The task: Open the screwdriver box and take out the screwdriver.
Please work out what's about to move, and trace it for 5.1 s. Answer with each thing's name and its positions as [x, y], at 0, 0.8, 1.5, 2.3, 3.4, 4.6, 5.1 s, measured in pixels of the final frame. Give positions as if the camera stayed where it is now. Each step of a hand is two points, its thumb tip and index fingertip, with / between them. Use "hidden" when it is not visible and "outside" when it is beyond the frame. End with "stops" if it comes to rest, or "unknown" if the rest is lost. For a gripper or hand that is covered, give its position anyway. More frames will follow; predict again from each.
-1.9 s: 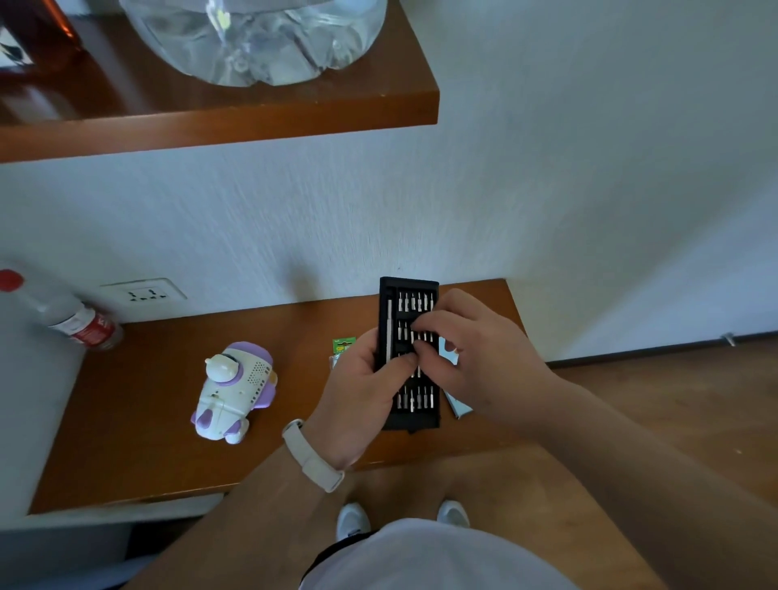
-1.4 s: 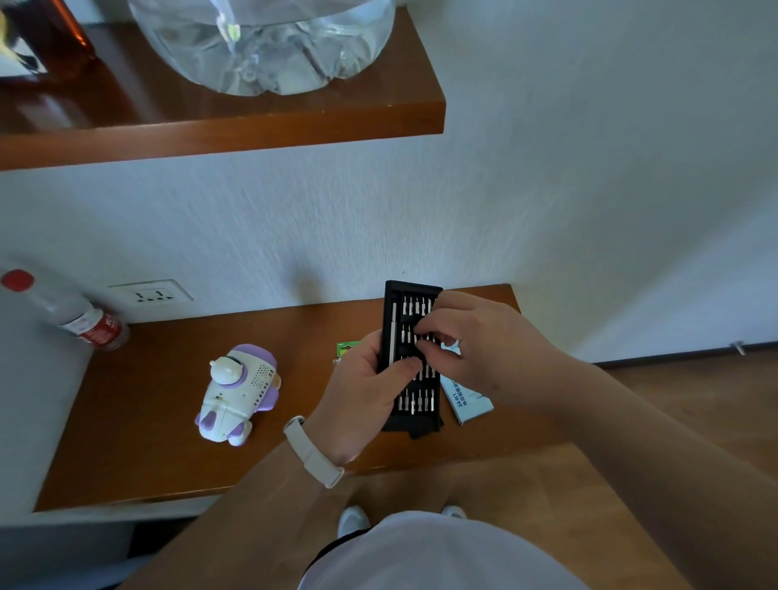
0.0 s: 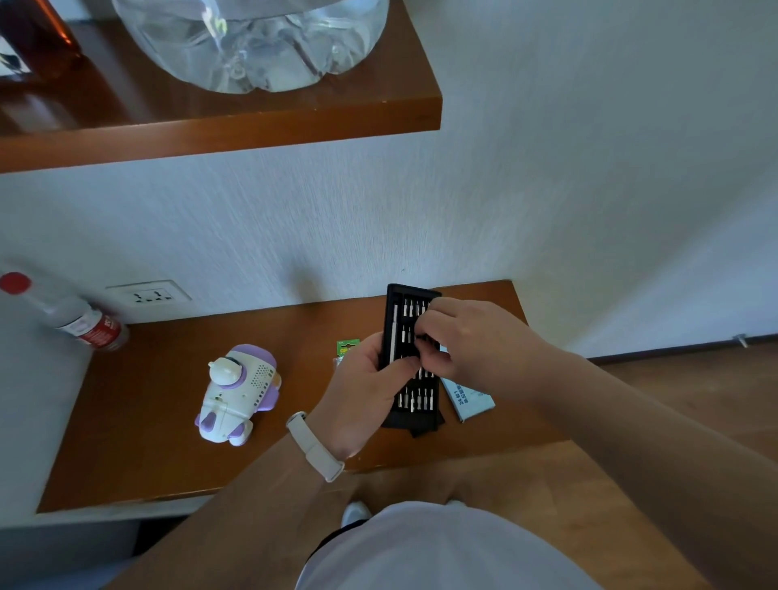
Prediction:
black screwdriver bit tray: [411, 356] [411, 382] [407, 379] [408, 376] [390, 425] [408, 402] [409, 403]
silver screwdriver: [394, 335] [392, 358] [390, 356] [391, 354] [377, 417] [396, 400] [395, 400]
left hand: [418, 359]/[423, 348] [417, 383]/[424, 369] [413, 380]/[419, 366] [411, 380]/[416, 366] [392, 427]/[386, 418] [399, 420]/[388, 393] [404, 418]/[394, 383]
right hand: [417, 338]/[427, 342] [420, 369]/[414, 362] [426, 361]/[421, 355] [434, 357]/[435, 359] [415, 410]/[415, 411] [416, 404]/[418, 402] [416, 402]/[418, 401]

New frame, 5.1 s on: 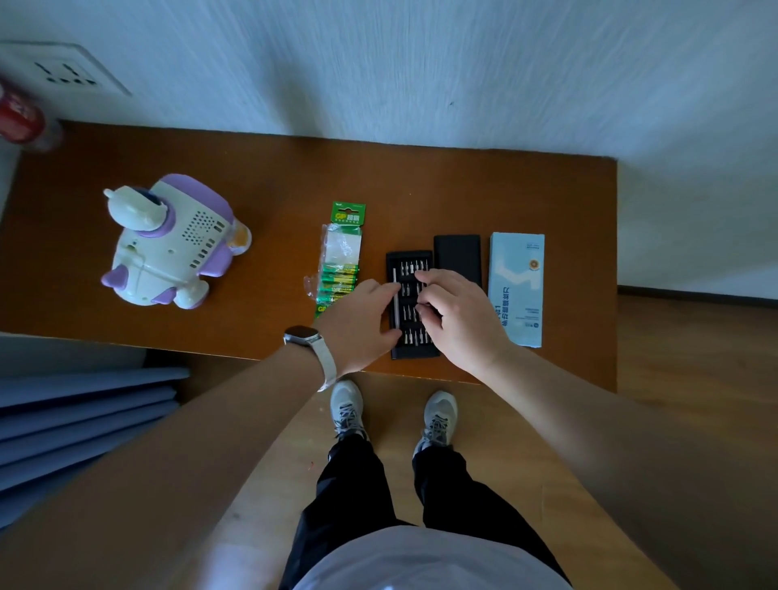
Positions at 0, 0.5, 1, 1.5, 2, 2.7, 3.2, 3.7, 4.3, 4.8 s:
silver screwdriver: [395, 298] [396, 301] [395, 298] [391, 284] [392, 278] [381, 237] [372, 210] [396, 208] [416, 221] [415, 201]
small metal screwdriver bit: hidden hidden hidden hidden hidden [425, 150] [408, 112] [445, 118] [478, 138] [471, 83]
left hand: [401, 324]/[399, 275] [403, 333]/[396, 253] [405, 325]/[396, 276] [393, 315]/[399, 293] [387, 299]/[383, 280] [363, 287]/[374, 254] [341, 280]/[356, 236] [352, 284]/[370, 240] [355, 287]/[392, 247] [359, 282]/[412, 254]
right hand: [421, 306]/[425, 306] [421, 306]/[426, 304] [422, 307]/[427, 307] [421, 308]/[426, 306] [423, 303]/[420, 303] [432, 147]/[418, 124] [428, 99]/[400, 101] [459, 99]/[421, 93] [490, 130]/[456, 117] [423, 199]/[396, 165]

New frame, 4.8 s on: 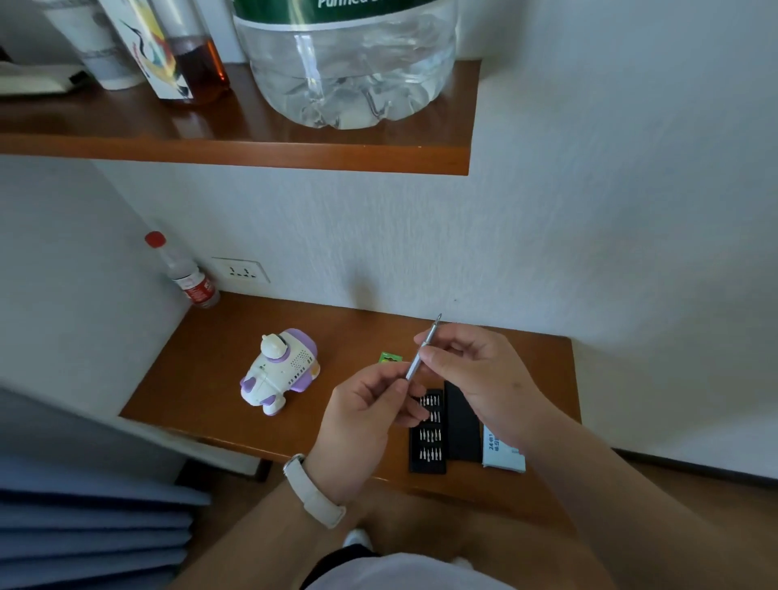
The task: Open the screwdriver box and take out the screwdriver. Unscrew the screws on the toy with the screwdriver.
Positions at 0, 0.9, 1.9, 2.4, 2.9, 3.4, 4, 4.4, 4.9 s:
silver screwdriver: [421, 353] [260, 343] [277, 373] [275, 369] [219, 333] [163, 330] [156, 339] [166, 341] [185, 345]
small metal screwdriver bit: [439, 319] [267, 311] hidden hidden [204, 315] [143, 315] [138, 328] [147, 332] [167, 336]
white and purple toy: [281, 369] [285, 368] [310, 382] [310, 380] [272, 330] [246, 318] [224, 319] [224, 321] [240, 327]
left hand: [398, 383]/[419, 373] [230, 357]/[237, 350] [264, 358]/[278, 358] [265, 360]/[277, 354] [199, 311]/[235, 304] [166, 307]/[199, 294] [149, 324]/[158, 292] [145, 327]/[150, 292] [171, 330]/[170, 296]
right hand: [423, 352]/[414, 341] [255, 344]/[254, 351] [278, 370]/[272, 379] [272, 362]/[270, 377] [215, 336]/[213, 341] [149, 329]/[163, 329] [139, 334]/[165, 341] [149, 336]/[172, 351] [167, 329]/[198, 355]

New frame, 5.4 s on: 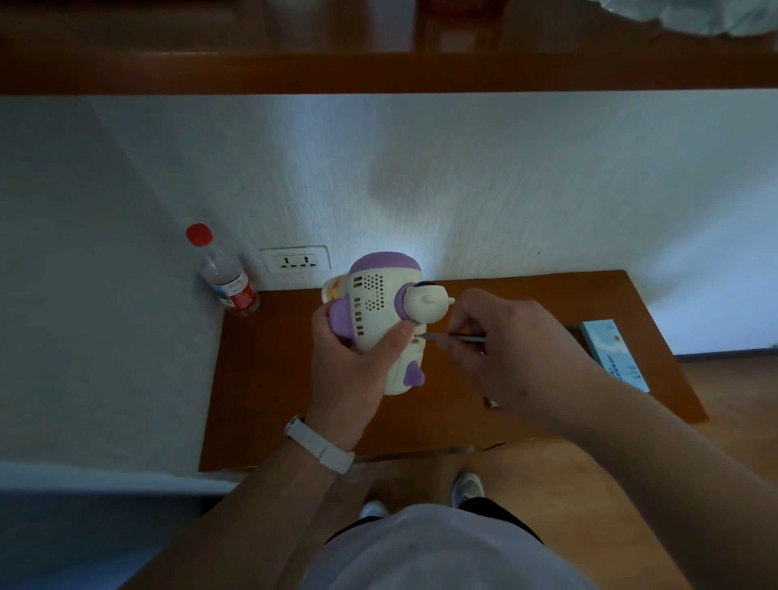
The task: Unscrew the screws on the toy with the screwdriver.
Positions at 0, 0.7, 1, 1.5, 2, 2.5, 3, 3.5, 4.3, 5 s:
silver screwdriver: [462, 338] [467, 346] [466, 351] [469, 354] [480, 365] [485, 363] [480, 354] [472, 342] [459, 352] [465, 353]
small metal screwdriver bit: [421, 336] [424, 345] [422, 348] [422, 351] [430, 365] [433, 360] [431, 353] [424, 340] [411, 350] [419, 350]
white and purple toy: [383, 320] [384, 330] [381, 330] [379, 334] [384, 344] [386, 339] [385, 334] [380, 321] [369, 330] [375, 330]
left hand: [412, 331]/[361, 296] [414, 341]/[362, 305] [412, 339]/[357, 305] [409, 344]/[352, 306] [417, 352]/[357, 315] [419, 352]/[360, 307] [419, 344]/[360, 302] [411, 330]/[354, 291] [402, 340]/[343, 299] [403, 338]/[352, 302]
right hand: [433, 335]/[450, 334] [443, 344]/[463, 348] [448, 344]/[477, 368] [452, 355]/[472, 365] [465, 360]/[465, 365] [468, 357]/[484, 382] [468, 345]/[496, 375] [461, 331]/[490, 365] [445, 357]/[460, 363] [452, 344]/[478, 370]

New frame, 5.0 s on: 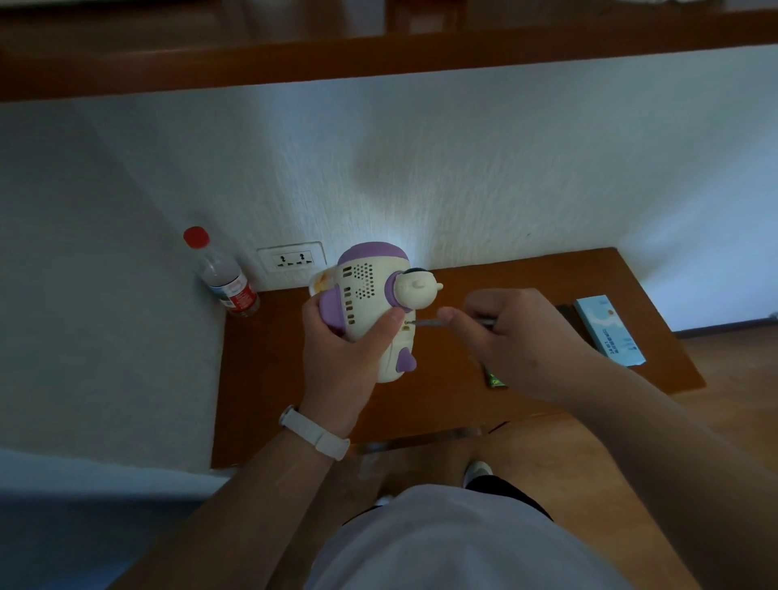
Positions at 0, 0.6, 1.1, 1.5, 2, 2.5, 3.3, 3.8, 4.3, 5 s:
silver screwdriver: [456, 321] [444, 312] [437, 311] [433, 310] [417, 316] [395, 336] [392, 339] [400, 337] [424, 330] [447, 327]
small metal screwdriver bit: [412, 322] [402, 317] [396, 314] [392, 314] [378, 320] [359, 336] [358, 342] [366, 339] [391, 331] [414, 328]
white and purple toy: [371, 310] [363, 308] [359, 308] [355, 306] [342, 314] [326, 330] [326, 336] [334, 334] [356, 326] [378, 322]
left hand: [398, 315]/[347, 285] [390, 312]/[338, 285] [385, 311]/[336, 286] [383, 309]/[332, 282] [369, 317]/[320, 292] [351, 330]/[301, 308] [349, 338]/[301, 314] [357, 335]/[310, 315] [379, 325]/[332, 306] [402, 320]/[355, 301]
right hand: [442, 311]/[470, 338] [428, 313]/[446, 322] [421, 311]/[439, 321] [420, 312]/[437, 321] [402, 318]/[418, 322] [388, 337]/[395, 340] [374, 338]/[395, 342] [386, 338]/[404, 340] [410, 328]/[426, 334] [430, 317]/[451, 336]

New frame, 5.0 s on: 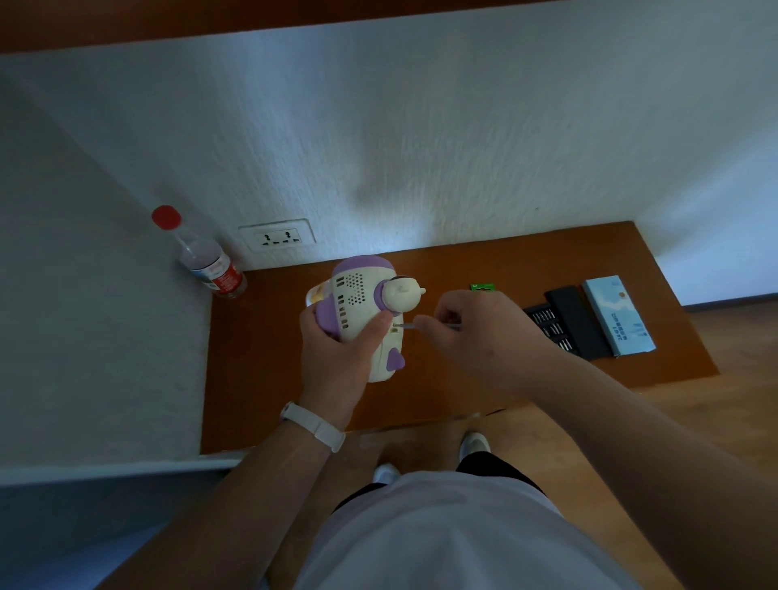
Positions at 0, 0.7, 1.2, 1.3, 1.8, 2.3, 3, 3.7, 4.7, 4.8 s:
silver screwdriver: [436, 326] [452, 330] [471, 334] [474, 333] [490, 341] [499, 352] [457, 359] [453, 363] hidden hidden
small metal screwdriver bit: [400, 326] [416, 327] [434, 328] [438, 329] [455, 332] [474, 342] [449, 343] [443, 346] hidden hidden
white and purple toy: [362, 316] [378, 317] [396, 316] [398, 316] [407, 322] [407, 329] [386, 343] [372, 336] [364, 310] [363, 309]
left hand: [389, 315]/[338, 292] [403, 316]/[355, 291] [420, 316]/[372, 291] [423, 318]/[375, 292] [426, 318]/[383, 301] [423, 328]/[383, 313] [399, 340]/[362, 329] [387, 335]/[350, 320] [393, 315]/[338, 294] [394, 314]/[339, 294]
right hand: [417, 315]/[441, 335] [435, 323]/[457, 345] [453, 323]/[473, 343] [457, 329]/[475, 339] [480, 337]/[491, 352] [502, 358]/[507, 367] [455, 364]/[467, 370] [459, 358]/[473, 365] [400, 315]/[403, 322] [400, 315]/[404, 324]

